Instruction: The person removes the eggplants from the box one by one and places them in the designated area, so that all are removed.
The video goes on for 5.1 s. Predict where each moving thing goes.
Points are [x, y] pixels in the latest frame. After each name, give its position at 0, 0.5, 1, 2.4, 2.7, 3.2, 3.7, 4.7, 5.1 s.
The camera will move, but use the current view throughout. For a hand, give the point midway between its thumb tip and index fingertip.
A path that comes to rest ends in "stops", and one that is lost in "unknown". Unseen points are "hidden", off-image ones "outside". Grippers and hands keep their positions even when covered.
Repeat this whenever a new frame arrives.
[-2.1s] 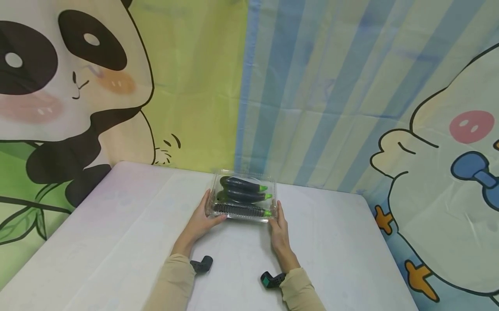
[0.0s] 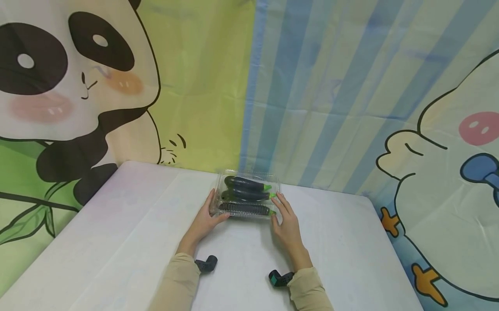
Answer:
right hand: [271, 206] [276, 210] [275, 218] [247, 214] [242, 213] [236, 213] stops

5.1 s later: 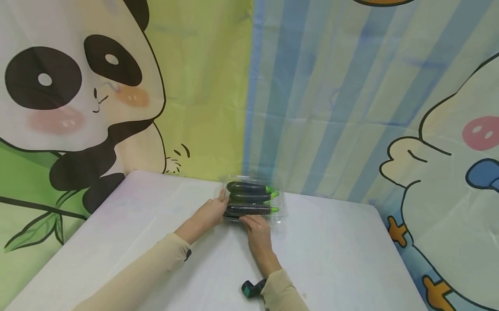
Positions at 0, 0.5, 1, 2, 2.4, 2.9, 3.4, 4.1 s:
left hand: [222, 207] [222, 207] [222, 205] [219, 205] [219, 198] [219, 176] [220, 152] [219, 152]

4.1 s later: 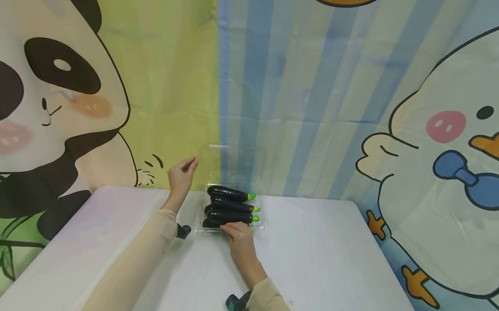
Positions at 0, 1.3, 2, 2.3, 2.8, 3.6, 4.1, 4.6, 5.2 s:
left hand: [194, 160] [200, 218] stops
right hand: [220, 229] [217, 233] [216, 236] [218, 235] [241, 222] [246, 229] [244, 230] [244, 228] [244, 224]

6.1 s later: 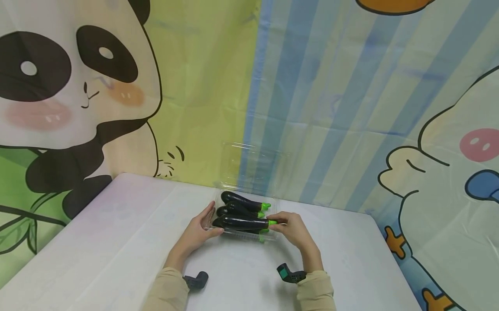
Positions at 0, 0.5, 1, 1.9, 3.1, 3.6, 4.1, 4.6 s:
dark purple eggplant with green stem: [248, 223] [252, 222] [266, 214] [300, 204] [302, 210] stops
right hand: [266, 224] [271, 223] [287, 216] [322, 210] [322, 216] stops

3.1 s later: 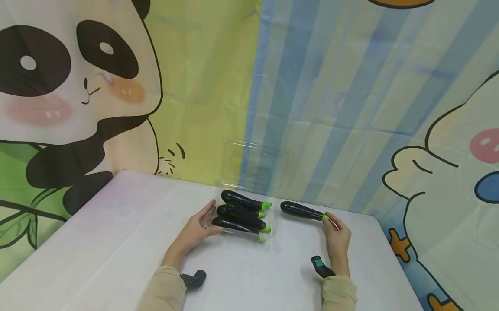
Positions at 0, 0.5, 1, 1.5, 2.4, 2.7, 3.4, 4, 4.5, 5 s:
dark purple eggplant with green stem: [303, 211] [302, 212] [300, 212] [300, 213] [299, 213] [299, 213] [298, 215] [300, 221] stops
right hand: [324, 217] [324, 218] [323, 217] [323, 219] [323, 219] [323, 219] [322, 219] [324, 220] [322, 211] [305, 200]

